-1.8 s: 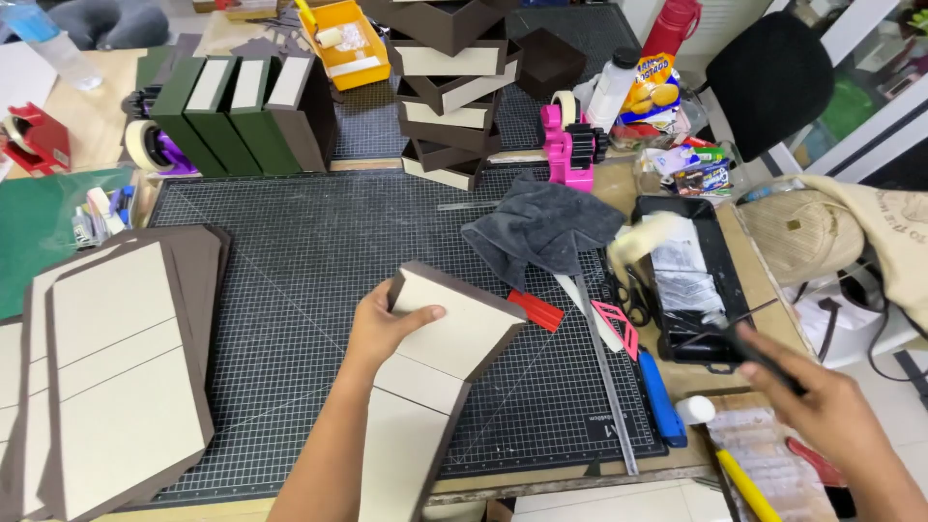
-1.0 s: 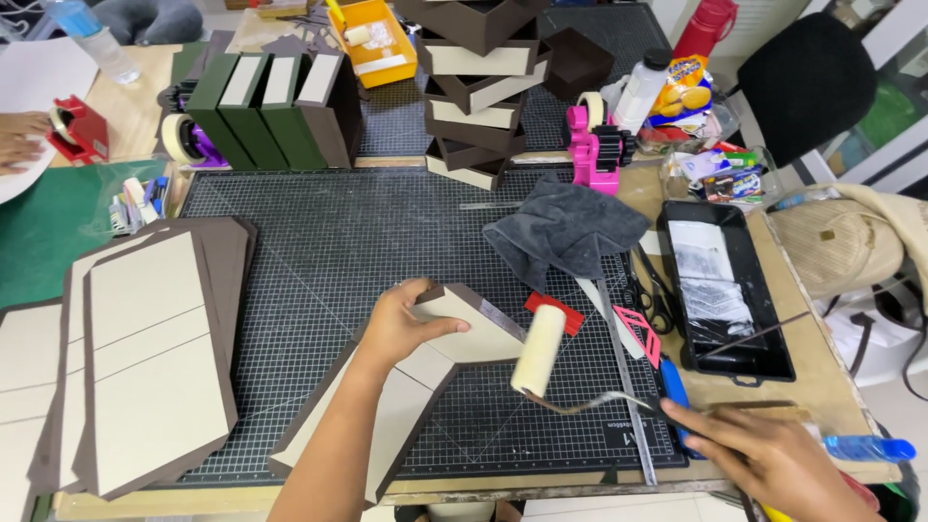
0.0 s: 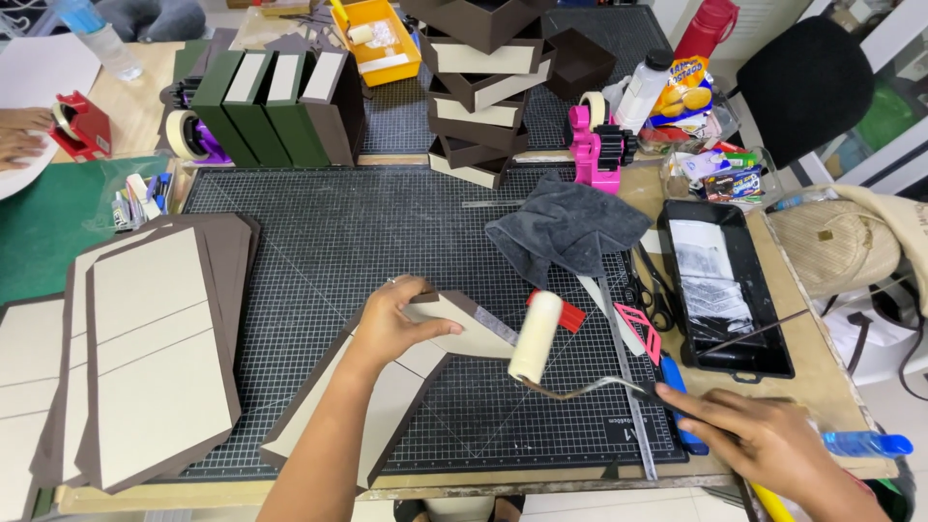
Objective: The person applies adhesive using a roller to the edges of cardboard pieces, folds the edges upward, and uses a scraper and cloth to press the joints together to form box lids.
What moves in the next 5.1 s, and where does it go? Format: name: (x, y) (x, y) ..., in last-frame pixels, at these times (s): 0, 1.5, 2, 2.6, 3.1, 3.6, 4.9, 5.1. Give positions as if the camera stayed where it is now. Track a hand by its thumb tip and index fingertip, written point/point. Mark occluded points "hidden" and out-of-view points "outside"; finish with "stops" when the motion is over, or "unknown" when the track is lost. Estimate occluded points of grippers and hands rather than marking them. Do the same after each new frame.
glue roller with black handle: (583, 389) (560, 383) (550, 374) (564, 364) (579, 358) (567, 363) (673, 341) (737, 330)
left hand: (460, 333)/(432, 312) (479, 349)/(455, 318) (478, 345)/(460, 323) (481, 365)/(458, 334) (483, 366)/(459, 332) (489, 369)/(462, 337) (484, 358)/(463, 329) (481, 357)/(452, 331)
right hand: (688, 426)/(663, 386) (660, 425)/(639, 383) (650, 417)/(631, 376) (657, 417)/(641, 369) (671, 417)/(655, 370) (653, 421)/(639, 374) (726, 420)/(730, 373) (755, 384)/(766, 356)

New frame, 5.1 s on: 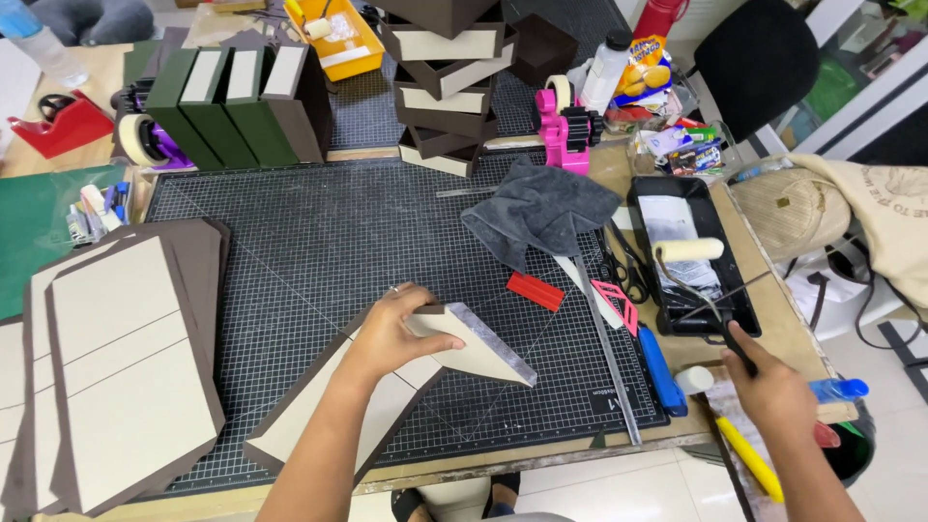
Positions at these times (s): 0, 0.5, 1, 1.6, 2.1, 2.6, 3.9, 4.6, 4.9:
brown and cream cardboard cover: (394, 367) (405, 363) (415, 337) (387, 323) (382, 304) (391, 307) (397, 322) (415, 313) (416, 317)
red plastic scraper: (535, 291) (535, 291) (535, 291) (535, 291) (535, 291) (535, 291) (452, 307) (370, 370) (567, 318)
left hand: (460, 349)/(429, 325) (451, 328)/(396, 307) (511, 412)/(462, 314) (374, 322)/(382, 340) (371, 302)/(377, 325) (389, 324)/(394, 348) (394, 329)/(398, 353) (429, 346)/(423, 353) (433, 351)/(424, 359)
right hand: (725, 352)/(734, 325) (594, 394)/(598, 341) (479, 367)/(489, 396) (428, 278)/(436, 242) (414, 257)/(421, 267) (429, 273)/(441, 286) (460, 325)/(463, 275) (388, 388)/(374, 332) (562, 332)/(586, 302)

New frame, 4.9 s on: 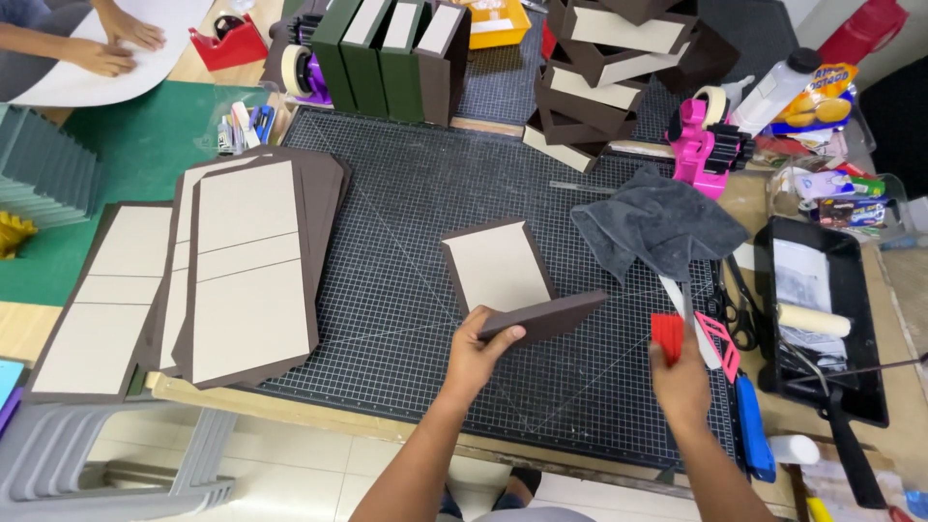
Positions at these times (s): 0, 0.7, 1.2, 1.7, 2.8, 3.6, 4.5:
brown and cream cardboard cover: (516, 293) (522, 301) (520, 292) (518, 291) (518, 304) (521, 309) (526, 312)
red plastic scraper: (667, 336) (694, 396) stops
left hand: (526, 329)/(513, 334) (445, 299)/(499, 298) (590, 325)/(584, 322) (587, 325)/(573, 322) (559, 333)/(551, 327) (531, 334)/(527, 325) (513, 328)/(512, 321)
right hand: (652, 349)/(685, 326) (591, 325)/(583, 326) (585, 326)/(574, 324) (585, 334)/(590, 304) (577, 334)/(573, 321) (549, 332)/(546, 328) (595, 325)/(587, 316)

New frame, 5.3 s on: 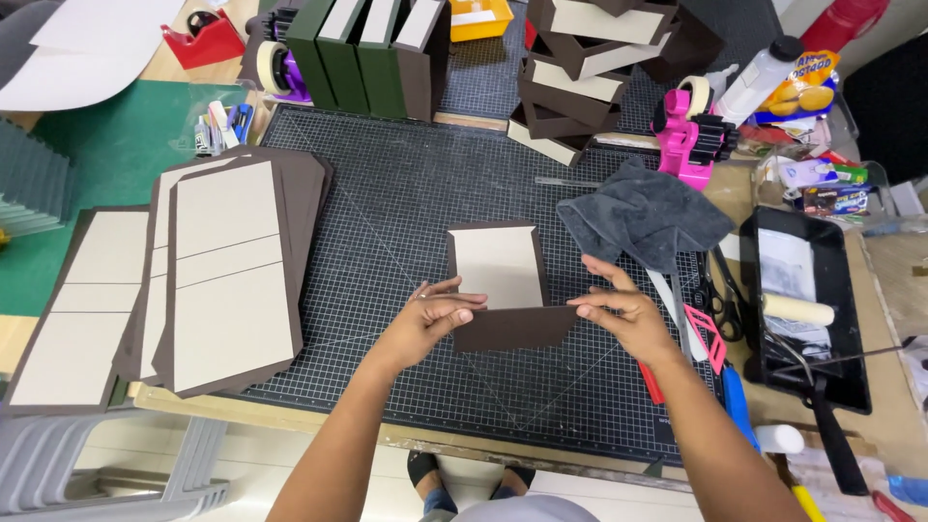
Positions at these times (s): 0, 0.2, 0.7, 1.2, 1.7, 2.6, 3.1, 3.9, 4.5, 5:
brown and cream cardboard cover: (505, 294) (507, 296) (512, 294) (463, 320) (481, 332) stops
red plastic scraper: (651, 384) (651, 384) (656, 368) (658, 360) (640, 333) (601, 315) (564, 315) (609, 299) (600, 295) (582, 334)
left hand: (473, 314)/(483, 310) (473, 311)/(483, 310) (492, 329)/(492, 319) (500, 370)/(506, 347) (569, 391)/(580, 335) (547, 355)/(546, 334) (548, 359)/(549, 335) stops
right hand: (578, 312)/(572, 301) (577, 309)/(572, 298) (579, 318)/(578, 293) (650, 373)/(675, 360) (635, 354)/(644, 342) (605, 342)/(610, 344) (561, 333)/(575, 343) (613, 324)/(623, 329) (609, 322)/(617, 320) (587, 354)/(600, 350)

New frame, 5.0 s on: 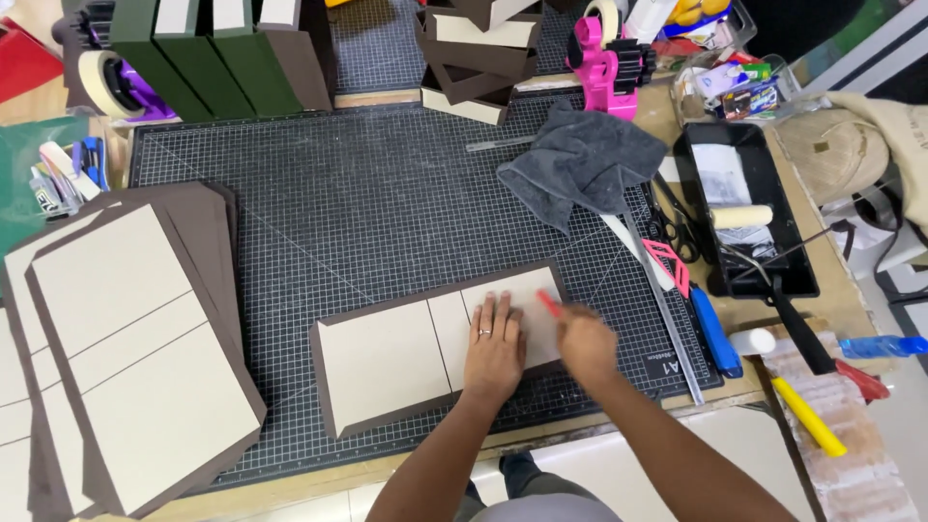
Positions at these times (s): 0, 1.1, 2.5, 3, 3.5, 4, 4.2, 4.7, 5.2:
red plastic scraper: (551, 304) (575, 307) (630, 282) (652, 300) (688, 330) (688, 330) (688, 330) (688, 330) (653, 322)
dark gray cloth: (580, 164) (580, 164) (580, 164) (581, 164) (561, 208) (579, 267) (578, 269) (583, 176) (578, 180)
left hand: (525, 336)/(519, 312) (521, 341)/(516, 319) (514, 333)/(508, 308) (503, 320)/(498, 290) (501, 323)/(498, 292) (505, 323)/(498, 293) (506, 324)/(499, 294) (502, 324)/(497, 296) (498, 337)/(495, 310)
right hand: (556, 316)/(567, 308) (585, 321)/(595, 316) (626, 291)/(622, 274) (548, 229)/(543, 219) (539, 268)/(531, 259) (572, 356)/(548, 337) (568, 366)/(535, 349) (569, 217)/(570, 180) (632, 325)/(647, 311)

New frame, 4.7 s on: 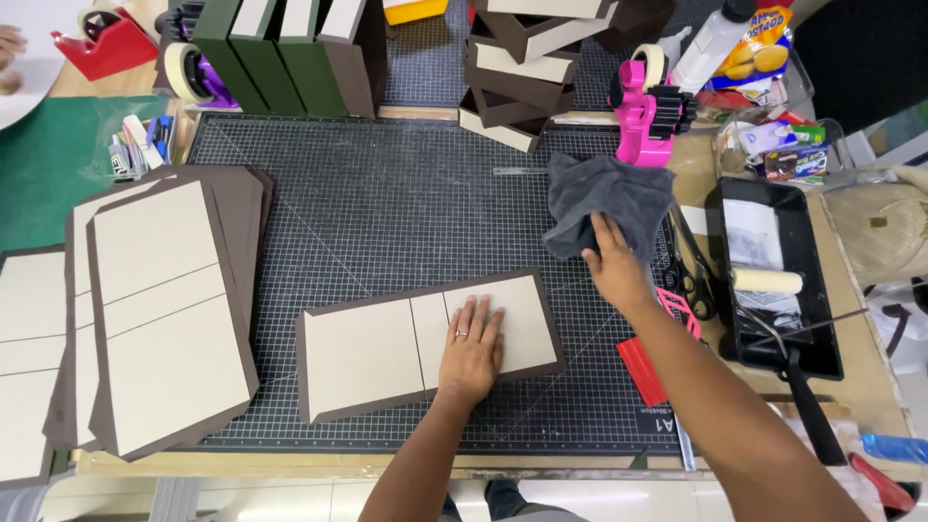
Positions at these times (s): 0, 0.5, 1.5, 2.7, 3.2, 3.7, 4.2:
brown and cream cardboard cover: (429, 344) (424, 351) (408, 337) stops
red plastic scraper: (641, 371) (646, 362) (523, 265) (575, 316) (549, 404) stops
dark gray cloth: (606, 207) (602, 210) (602, 210) (602, 210) (595, 224) (584, 300) (586, 313)
left hand: (502, 340)/(502, 311) (495, 351)/(497, 324) (504, 345)/(494, 317) (503, 344)/(495, 316) (496, 326)/(484, 297) stops
right hand: (586, 245)/(593, 210) (637, 366)/(657, 355) (548, 278)/(533, 267) (578, 296)/(583, 287) (569, 294)/(576, 286) (538, 360)/(535, 359) (541, 375)/(548, 378)

